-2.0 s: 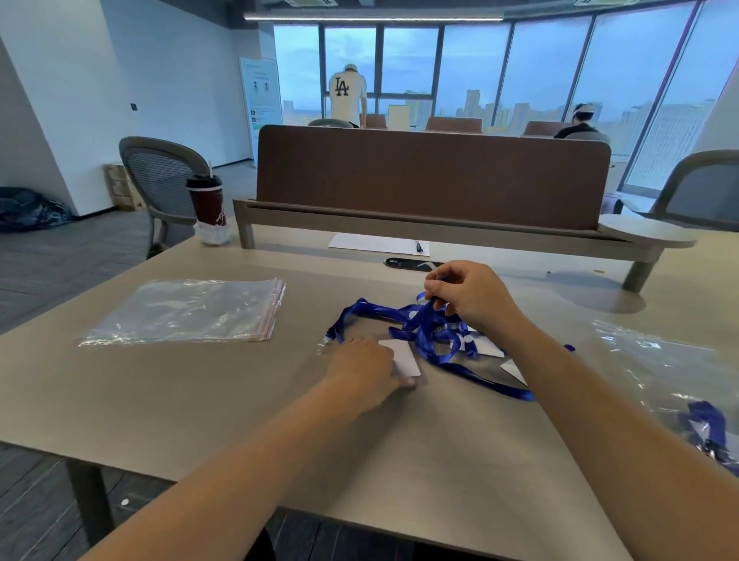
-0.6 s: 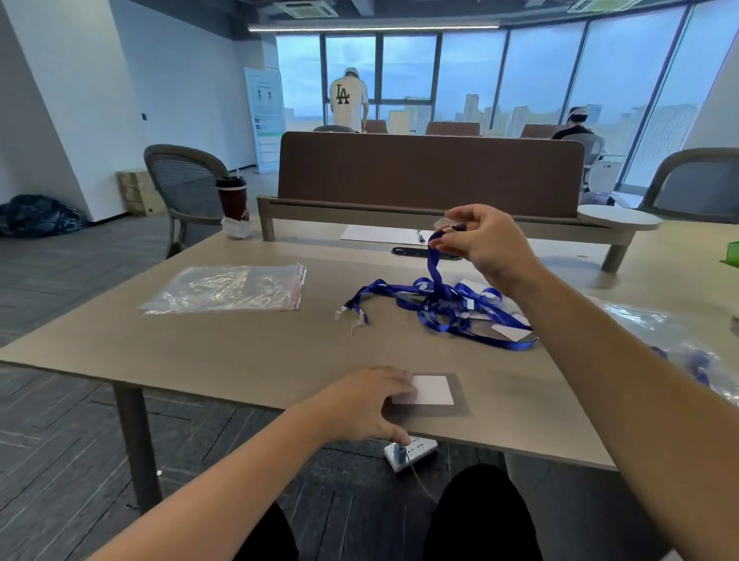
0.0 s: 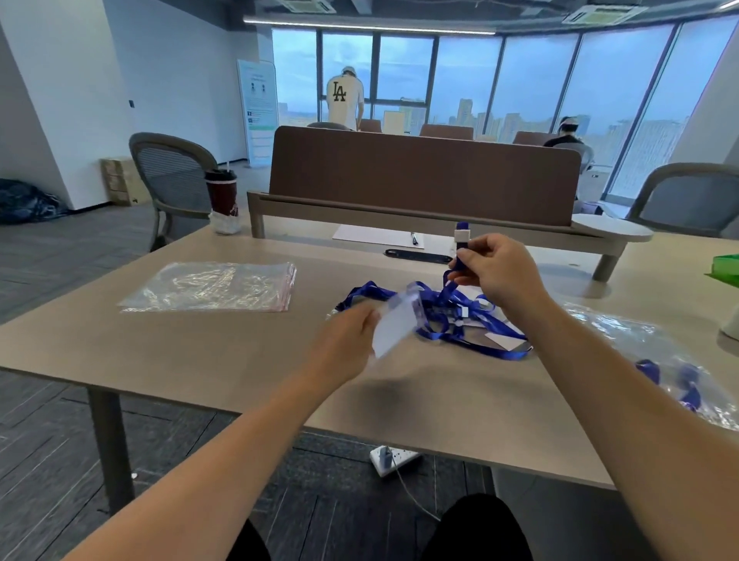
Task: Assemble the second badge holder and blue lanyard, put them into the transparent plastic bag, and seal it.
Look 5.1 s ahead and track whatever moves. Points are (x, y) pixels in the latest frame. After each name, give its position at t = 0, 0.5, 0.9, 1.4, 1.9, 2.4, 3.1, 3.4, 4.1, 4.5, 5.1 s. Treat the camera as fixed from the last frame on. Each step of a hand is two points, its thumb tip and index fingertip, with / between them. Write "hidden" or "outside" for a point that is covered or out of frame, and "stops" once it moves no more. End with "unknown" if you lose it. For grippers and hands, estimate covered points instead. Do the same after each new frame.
clear badge holder with white card: (396, 324) (400, 240) (401, 206) (392, 222) (363, 265) (357, 271) (358, 251) (344, 244) (346, 308) (343, 276) (356, 301)
blue lanyard: (449, 289) (453, 232) (464, 180) (438, 231) (379, 315) (370, 315) (369, 317) (371, 304) (363, 279) (354, 272) (350, 296)
left hand: (371, 311)/(372, 332) (379, 250)/(384, 247) (382, 206)/(388, 207) (368, 209)/(375, 208) (344, 244)/(356, 250) (354, 238)/(356, 248) (354, 240)/(352, 253) (334, 213)/(334, 233) (359, 279)/(348, 286) (331, 245)/(331, 264) (347, 268)/(352, 271)
right hand: (463, 249)/(459, 250) (476, 155)/(471, 158) (493, 74)/(490, 76) (446, 143)/(441, 151) (383, 244)/(382, 242) (364, 247)/(363, 248) (358, 256)/(358, 257) (364, 287)/(357, 285) (378, 256)/(372, 257) (367, 256)/(356, 269) (380, 297)/(372, 294)

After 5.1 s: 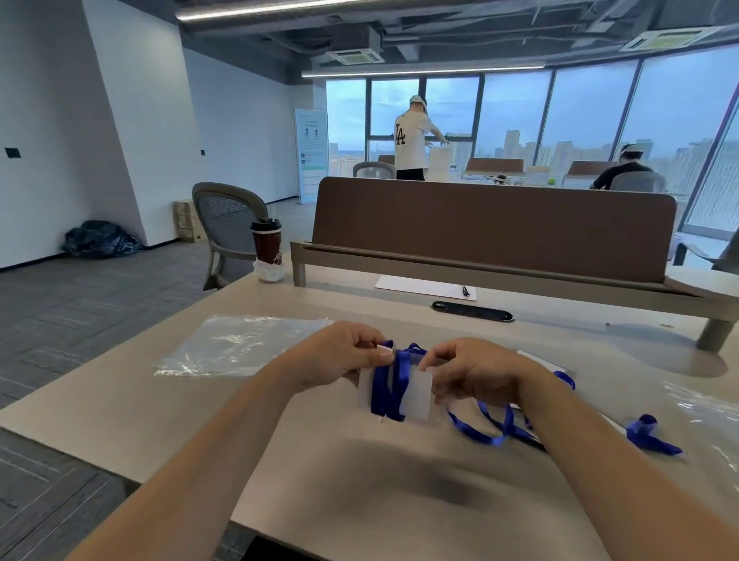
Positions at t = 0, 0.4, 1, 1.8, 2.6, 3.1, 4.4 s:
clear badge holder with white card: (400, 390) (404, 398) (391, 400) (347, 356) (365, 351) (364, 359) (375, 402)
blue lanyard: (393, 382) (401, 391) (383, 392) (340, 350) (353, 339) (355, 351) (366, 388)
transparent zip plastic bag: (240, 346) (240, 346) (240, 346) (240, 346) (249, 334) (236, 352) (267, 386)
left hand: (390, 349)/(396, 350) (405, 367)/(406, 368) (391, 366)/(379, 350) (305, 342)/(304, 334) (296, 342)/(296, 352) (284, 371)/(294, 368) (317, 367)/(307, 378)
right hand: (429, 384)/(420, 378) (416, 360)/(414, 359) (387, 357)/(386, 354) (341, 327)/(343, 325) (355, 315)/(360, 314) (355, 324)/(363, 323) (369, 364)/(380, 365)

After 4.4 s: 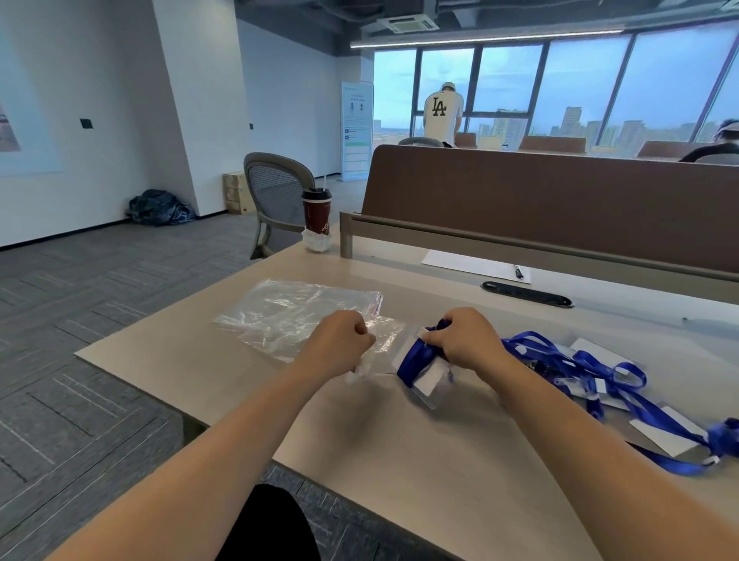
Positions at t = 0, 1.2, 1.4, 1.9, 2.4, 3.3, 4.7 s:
clear badge holder with white card: (426, 372) (405, 352) (398, 356) (389, 366) (387, 366) (372, 376) (383, 363)
blue lanyard: (418, 359) (403, 343) (398, 347) (392, 356) (389, 358) (376, 376) (384, 362)
transparent zip plastic bag: (329, 342) (323, 357) (322, 360) (322, 360) (319, 360) (331, 360) (366, 343)
left hand: (370, 333)/(359, 343) (381, 347)/(382, 358) (383, 346)/(381, 354) (381, 347)/(378, 357) (379, 342)/(378, 354) (357, 376)/(355, 376) (358, 354)/(350, 350)
right hand: (423, 335)/(433, 337) (411, 338)/(417, 336) (408, 347)/(411, 348) (396, 360)/(390, 364) (403, 361)/(397, 369) (413, 354)/(402, 349) (431, 318)/(423, 328)

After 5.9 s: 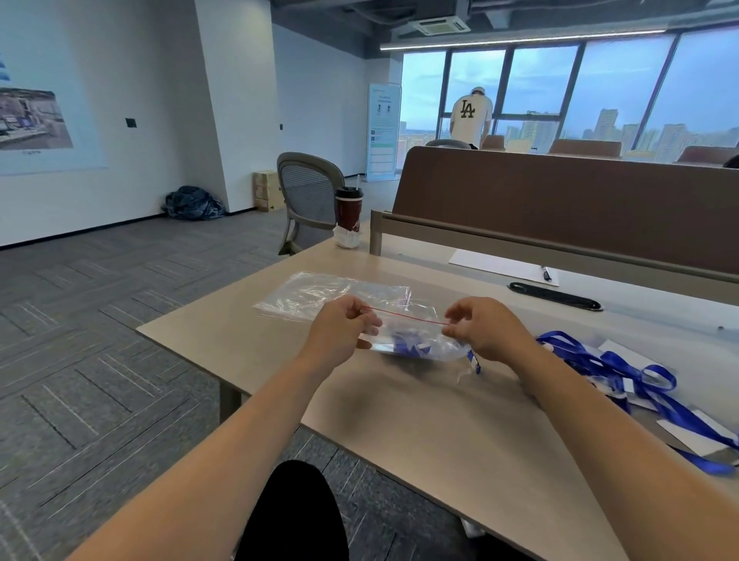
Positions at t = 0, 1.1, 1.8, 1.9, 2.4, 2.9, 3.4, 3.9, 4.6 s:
transparent zip plastic bag: (404, 330) (393, 339) (388, 344) (388, 344) (396, 347) (403, 344) (403, 340) (416, 342) (429, 339)
left hand: (368, 317)/(371, 317) (365, 315)/(366, 318) (357, 316)/(359, 320) (356, 316)/(357, 320) (355, 323)/(356, 327) (385, 327)/(387, 330) (378, 326)/(377, 332) (406, 327)/(410, 329) (419, 334)/(416, 298)
right hand: (443, 327)/(445, 317) (371, 319)/(372, 316) (361, 320)/(362, 319) (359, 320)/(360, 319) (391, 328)/(390, 329) (392, 324)/(390, 325) (414, 330)/(415, 331) (418, 330)/(416, 330) (439, 336)/(438, 333)

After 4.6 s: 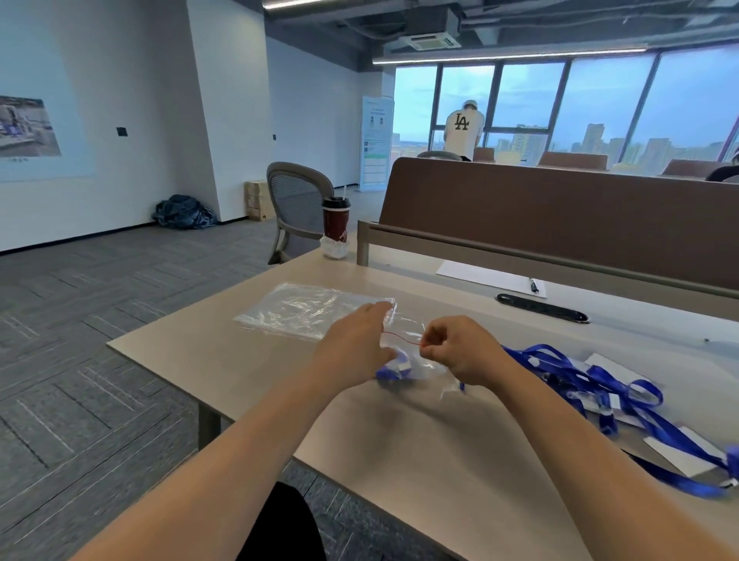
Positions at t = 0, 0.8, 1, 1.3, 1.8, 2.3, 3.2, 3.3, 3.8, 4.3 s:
clear badge holder with white card: (395, 367) (396, 361) (399, 362) (397, 363) (400, 364) (395, 364) (383, 360) (395, 356) (700, 425) outside
blue lanyard: (393, 369) (392, 363) (395, 364) (394, 367) (397, 366) (393, 367) (382, 358) (394, 354) (714, 425) outside
transparent zip plastic bag: (408, 352) (412, 347) (415, 347) (413, 348) (415, 346) (410, 350) (407, 304) (424, 294) outside outside
left hand: (397, 347)/(394, 310) (388, 335)/(392, 340) (398, 334)/(401, 323) (395, 331)/(401, 336) (398, 325)/(400, 330) (396, 327)/(391, 323) (353, 243)/(358, 252) (380, 213)/(383, 222) (621, 188)/(627, 217) outside
right hand: (418, 349)/(417, 346) (432, 334)/(430, 336) (432, 332)/(430, 336) (433, 332)/(430, 334) (440, 326)/(437, 332) (433, 329)/(434, 332) (493, 243)/(486, 251) (530, 223)/(524, 231) outside outside

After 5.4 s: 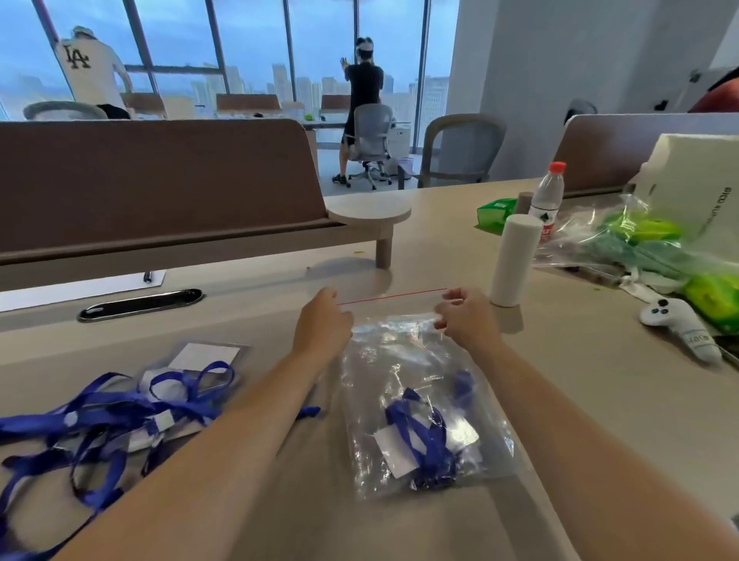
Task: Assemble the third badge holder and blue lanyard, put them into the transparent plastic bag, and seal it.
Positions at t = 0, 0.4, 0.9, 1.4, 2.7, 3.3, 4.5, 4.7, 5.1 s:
transparent zip plastic bag: (418, 397) (408, 408) stops
blue lanyard: (173, 399) (173, 399) (173, 404) (173, 409) (160, 289) (250, 381) (253, 355) (234, 343) (142, 344)
clear badge holder with white card: (206, 359) (206, 359) (206, 359) (206, 359) (206, 359) (217, 365) (232, 355) (213, 333) (126, 359)
left hand: (344, 312)/(338, 293) (356, 310)/(348, 294) (199, 367)/(210, 369) (58, 409)/(72, 409) (83, 350)/(94, 358) (156, 392)/(174, 383) (189, 342)/(181, 337) (163, 339)/(152, 337) outside/(26, 387)
right hand: (441, 305)/(445, 299) (426, 307)/(439, 298) (268, 336)/(279, 326) (142, 394)/(140, 402) (140, 237)/(147, 246) (221, 326)/(224, 342) (232, 303)/(231, 316) (205, 283)/(202, 298) (58, 285)/(55, 306)

